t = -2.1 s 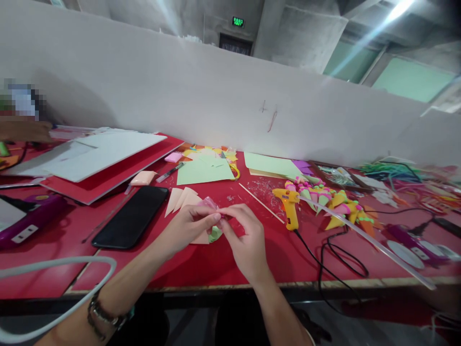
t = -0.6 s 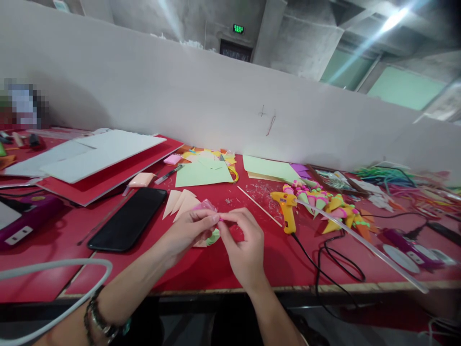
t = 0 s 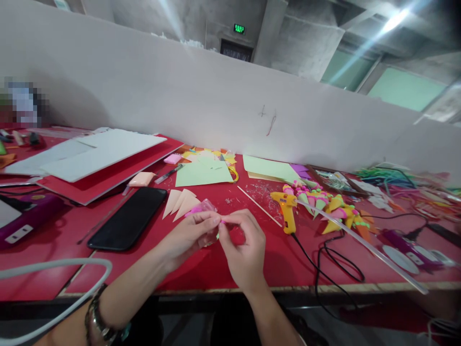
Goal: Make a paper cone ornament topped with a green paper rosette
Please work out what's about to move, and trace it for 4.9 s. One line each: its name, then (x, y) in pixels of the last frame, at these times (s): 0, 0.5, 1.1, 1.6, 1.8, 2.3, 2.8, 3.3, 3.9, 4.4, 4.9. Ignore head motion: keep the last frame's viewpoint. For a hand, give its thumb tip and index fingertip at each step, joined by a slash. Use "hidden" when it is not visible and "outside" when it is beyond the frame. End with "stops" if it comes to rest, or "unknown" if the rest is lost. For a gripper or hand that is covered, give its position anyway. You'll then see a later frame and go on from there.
small pink clay piece: (220, 219) (231, 221) hidden hidden hidden hidden hidden hidden hidden hidden hidden
left hand: (221, 218)/(218, 230) (204, 196)/(197, 213) (200, 193)/(187, 216) (190, 188)/(183, 211) (192, 189)/(186, 205) (204, 201)/(206, 198) (202, 199)/(208, 196) (199, 198)/(201, 197) (193, 206)/(193, 199) (193, 199)/(197, 193) (210, 244)/(213, 225)
right hand: (225, 225)/(220, 224) (237, 217)/(230, 220) (245, 211)/(237, 223) (241, 210)/(237, 202) (236, 212)/(233, 218) (229, 217)/(225, 217) (230, 216)/(224, 210) (233, 213)/(225, 216) (231, 215)/(226, 214) stops

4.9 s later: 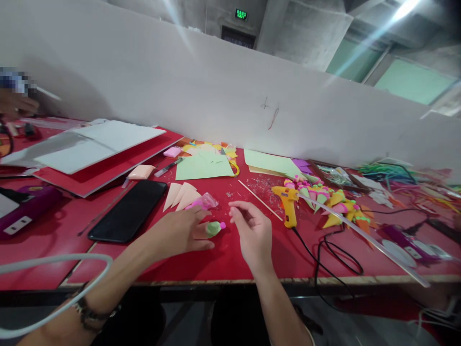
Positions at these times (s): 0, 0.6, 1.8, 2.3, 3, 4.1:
paper cone ornament with green rosette: (209, 230) (210, 217) (217, 219) (218, 220) (215, 219) (212, 208)
left hand: (212, 237)/(214, 218) (217, 220)/(223, 215) (223, 223)/(226, 218) (225, 225)/(233, 212) (221, 216)/(225, 215) (222, 207)/(223, 210)
right hand: (236, 208)/(229, 205) (238, 208)/(231, 202) (227, 214)/(223, 207) (222, 214)/(226, 195) (237, 207)/(234, 190) (237, 208)/(232, 204)

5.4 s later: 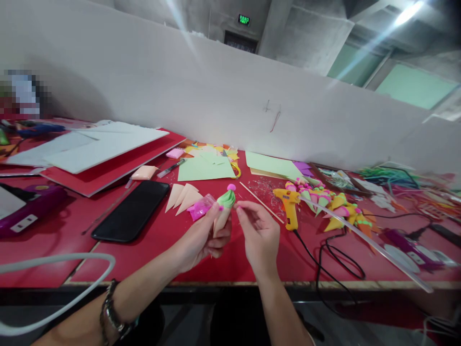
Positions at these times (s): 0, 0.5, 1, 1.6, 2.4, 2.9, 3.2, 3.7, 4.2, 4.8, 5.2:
left hand: (221, 202)/(229, 227) (220, 201)/(228, 228) (224, 205)/(227, 235) (224, 205)/(229, 237) (225, 204)/(227, 236) (225, 204)/(230, 235) (225, 205)/(226, 237) (223, 204)/(230, 235) (229, 210)/(231, 234) (228, 211)/(227, 236) (225, 206)/(227, 233)
right hand: (242, 210)/(238, 205) (244, 211)/(238, 207) (236, 214)/(233, 210) (235, 217)/(229, 210) (232, 213)/(237, 192) (234, 212)/(236, 192) (231, 214)/(236, 193) (235, 213)/(237, 193) (234, 213)/(237, 193) (236, 213)/(239, 193) (237, 213)/(242, 192)

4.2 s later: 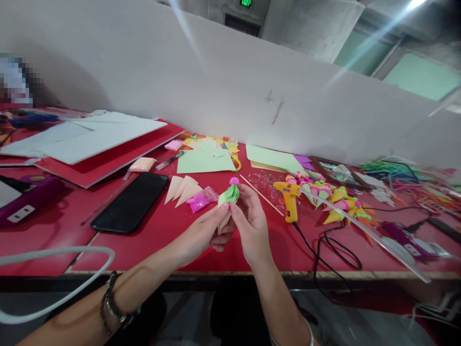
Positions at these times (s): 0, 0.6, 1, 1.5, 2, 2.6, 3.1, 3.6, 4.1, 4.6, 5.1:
paper cone ornament with green rosette: (228, 205) (228, 205) (227, 205) (228, 205) (229, 206) (230, 222) (212, 231) stops
clear plastic bag of pink clay: (202, 200) (202, 200) (202, 200) (202, 200) (202, 200) (205, 197) (208, 197) (209, 199) (215, 210) stops
left hand: (228, 202)/(231, 226) (228, 202)/(227, 227) (224, 198)/(227, 224) (226, 200)/(228, 225) (233, 208)/(221, 230) (207, 203)/(204, 187) (205, 202)/(214, 185) (214, 209)/(219, 188) (215, 217)/(223, 202) (218, 218)/(222, 195) (218, 218)/(224, 198)
right hand: (234, 205)/(237, 185) (236, 205)/(239, 185) (237, 204)/(242, 183) (237, 204)/(242, 184) (237, 206)/(243, 183) (242, 204)/(246, 191) (237, 203)/(233, 192) (226, 209)/(218, 201) (215, 219)/(209, 219) (222, 213)/(217, 215) (220, 211)/(215, 216)

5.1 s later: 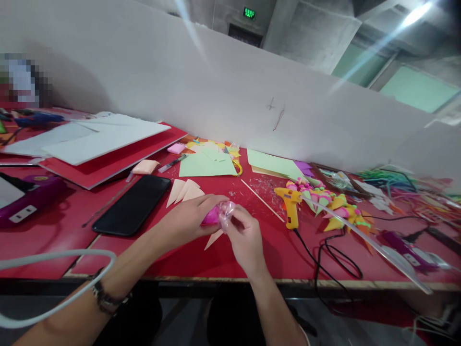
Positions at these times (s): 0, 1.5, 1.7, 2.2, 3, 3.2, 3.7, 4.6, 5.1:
paper cone ornament with green rosette: (215, 236) (215, 236) (227, 219) (226, 216) (225, 205) (225, 206) (225, 208) (229, 212) (232, 218)
clear plastic bag of pink clay: (218, 214) (195, 203) stops
small pink clay piece: hidden hidden hidden hidden (221, 194) (221, 196) (220, 199) (224, 204) (228, 210)
left hand: (220, 223)/(227, 203) (227, 218)/(229, 201) (232, 227)/(233, 212) (226, 224)/(228, 218) (227, 206)/(227, 199) (229, 206)/(229, 200) (230, 208)/(230, 200) (235, 214)/(234, 200) (239, 220)/(240, 202)
right hand: (223, 216)/(218, 221) (245, 203)/(237, 203) (244, 204)/(239, 203) (249, 202)/(241, 210) (245, 204)/(243, 199) (248, 202)/(245, 200) (249, 204)/(248, 203) (248, 204)/(247, 199) (241, 209)/(236, 208)

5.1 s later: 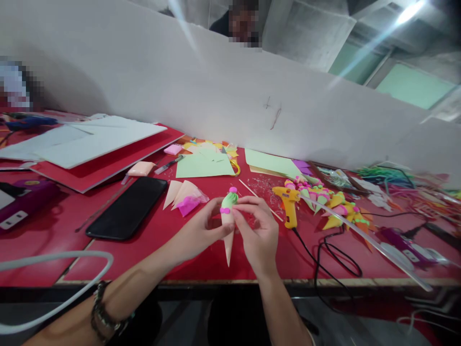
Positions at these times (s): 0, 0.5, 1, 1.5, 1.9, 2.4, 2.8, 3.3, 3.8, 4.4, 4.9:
paper cone ornament with green rosette: (228, 219) (228, 218) (228, 217) (228, 218) (226, 218) (223, 217) (219, 211) (216, 213) (203, 226) stops
clear plastic bag of pink clay: (190, 205) (190, 205) (190, 205) (190, 205) (190, 205) (190, 205) (190, 205) (190, 205) (198, 205) (210, 207) (209, 217)
small pink clay piece: (225, 210) (224, 210) (224, 211) (224, 212) (223, 213) (220, 213) (216, 211) (212, 212) hidden hidden hidden
left hand: (236, 221)/(237, 203) (236, 222)/(238, 200) (234, 222)/(238, 200) (236, 225)/(240, 202) (234, 226)/(238, 203) (235, 225)/(236, 196) (231, 222)/(224, 190) (212, 216)/(206, 215) unknown
right hand: (237, 210)/(232, 208) (235, 209)/(237, 194) (235, 209)/(236, 191) (238, 206)/(236, 192) (230, 211)/(234, 193) (228, 213)/(233, 192) (224, 213)/(230, 192) (241, 203)/(243, 194) (241, 205)/(242, 195) (233, 210)/(227, 199) (216, 223)/(209, 215)

